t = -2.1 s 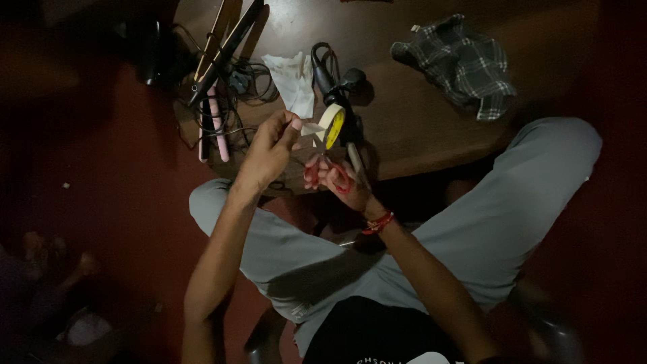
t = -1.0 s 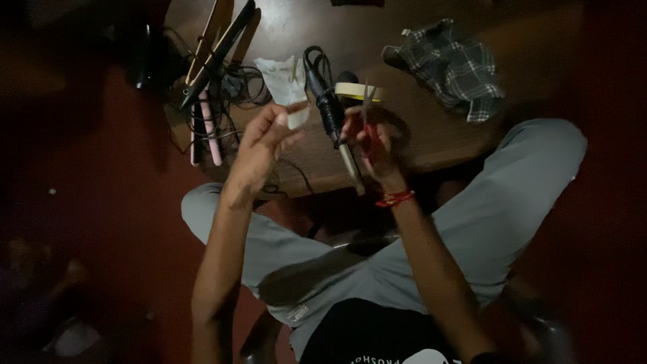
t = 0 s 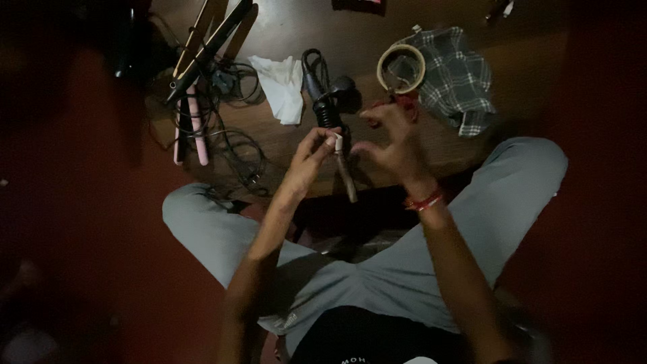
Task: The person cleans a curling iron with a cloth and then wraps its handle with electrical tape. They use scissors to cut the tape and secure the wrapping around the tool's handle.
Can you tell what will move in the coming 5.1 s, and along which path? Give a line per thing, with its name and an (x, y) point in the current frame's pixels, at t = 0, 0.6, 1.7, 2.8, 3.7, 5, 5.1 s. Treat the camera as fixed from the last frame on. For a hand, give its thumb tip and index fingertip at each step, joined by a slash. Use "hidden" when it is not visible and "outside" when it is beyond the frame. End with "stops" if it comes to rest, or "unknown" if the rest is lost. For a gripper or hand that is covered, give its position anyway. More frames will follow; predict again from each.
curling iron with wound black cord: (330, 121) (331, 123) (329, 137) (329, 161) (331, 169) stops
small strip of cream tape: (339, 144) (365, 125) (359, 87) (351, 99) (340, 124) (347, 113) (345, 116)
left hand: (332, 138)/(336, 140) (338, 130)/(342, 129) (337, 125)/(317, 112) (323, 133)/(331, 134) (327, 142)/(330, 136) (322, 143)/(324, 139) (323, 142)/(324, 138)
right hand: (355, 146)/(368, 119) (370, 126)/(369, 123) (346, 110)/(357, 89) (339, 130)/(348, 91) (340, 145)/(340, 114) (334, 143)/(344, 113) (333, 148)/(340, 115)

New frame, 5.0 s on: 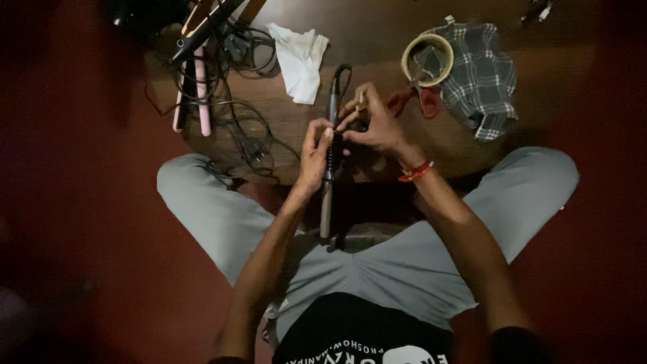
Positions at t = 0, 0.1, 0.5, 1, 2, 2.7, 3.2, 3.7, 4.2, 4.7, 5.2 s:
curling iron with wound black cord: (333, 157) (332, 157) (332, 154) (336, 158) (335, 164) (340, 166) (343, 161) stops
small strip of cream tape: (360, 102) (358, 105) (352, 110) (351, 113) (352, 131) (354, 137) (364, 116) (370, 110) (386, 110) (397, 121) (391, 106)
left hand: (329, 130)/(331, 127) (329, 130)/(331, 126) (328, 128)/(331, 125) (338, 135)/(340, 130) (348, 144)/(347, 134) (358, 149)/(354, 134) (352, 135)/(359, 132) (352, 133)/(352, 128) (353, 135)/(350, 123) (353, 134)/(350, 127) (347, 127)/(351, 126)
right hand: (342, 132)/(356, 102) (340, 137)/(352, 104) (344, 133)/(348, 103) (356, 133)/(351, 108) (352, 128)/(352, 121) (360, 131)/(362, 128) (363, 132)/(359, 111) (364, 130)/(373, 103) (350, 122)/(382, 110) (357, 121)/(389, 115) (370, 119)/(391, 104)

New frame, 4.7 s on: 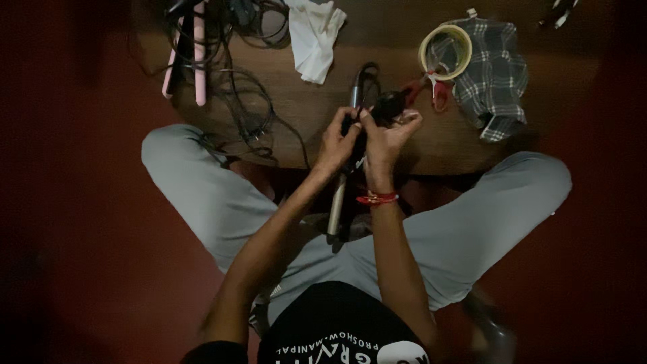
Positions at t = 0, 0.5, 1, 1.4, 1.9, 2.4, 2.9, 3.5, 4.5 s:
small strip of cream tape: (407, 116) (405, 99) (363, 123) (361, 121) (369, 120) (370, 116) (364, 118) (373, 131) (364, 134)
left hand: (358, 124)/(355, 116) (354, 116)/(358, 116) (352, 117)/(355, 118) (354, 119)/(358, 118) (370, 126)/(360, 117) (366, 121)/(363, 119) (358, 116)/(358, 116) (364, 123)/(365, 126) (360, 121)/(362, 125)
right hand: (366, 111)/(400, 109) (381, 111)/(404, 98) (366, 124)/(361, 121) (367, 121)/(366, 117) (374, 121)/(374, 116) (372, 116)/(376, 116) (373, 115)/(385, 106) (386, 126)/(391, 102) (366, 135)/(387, 112)

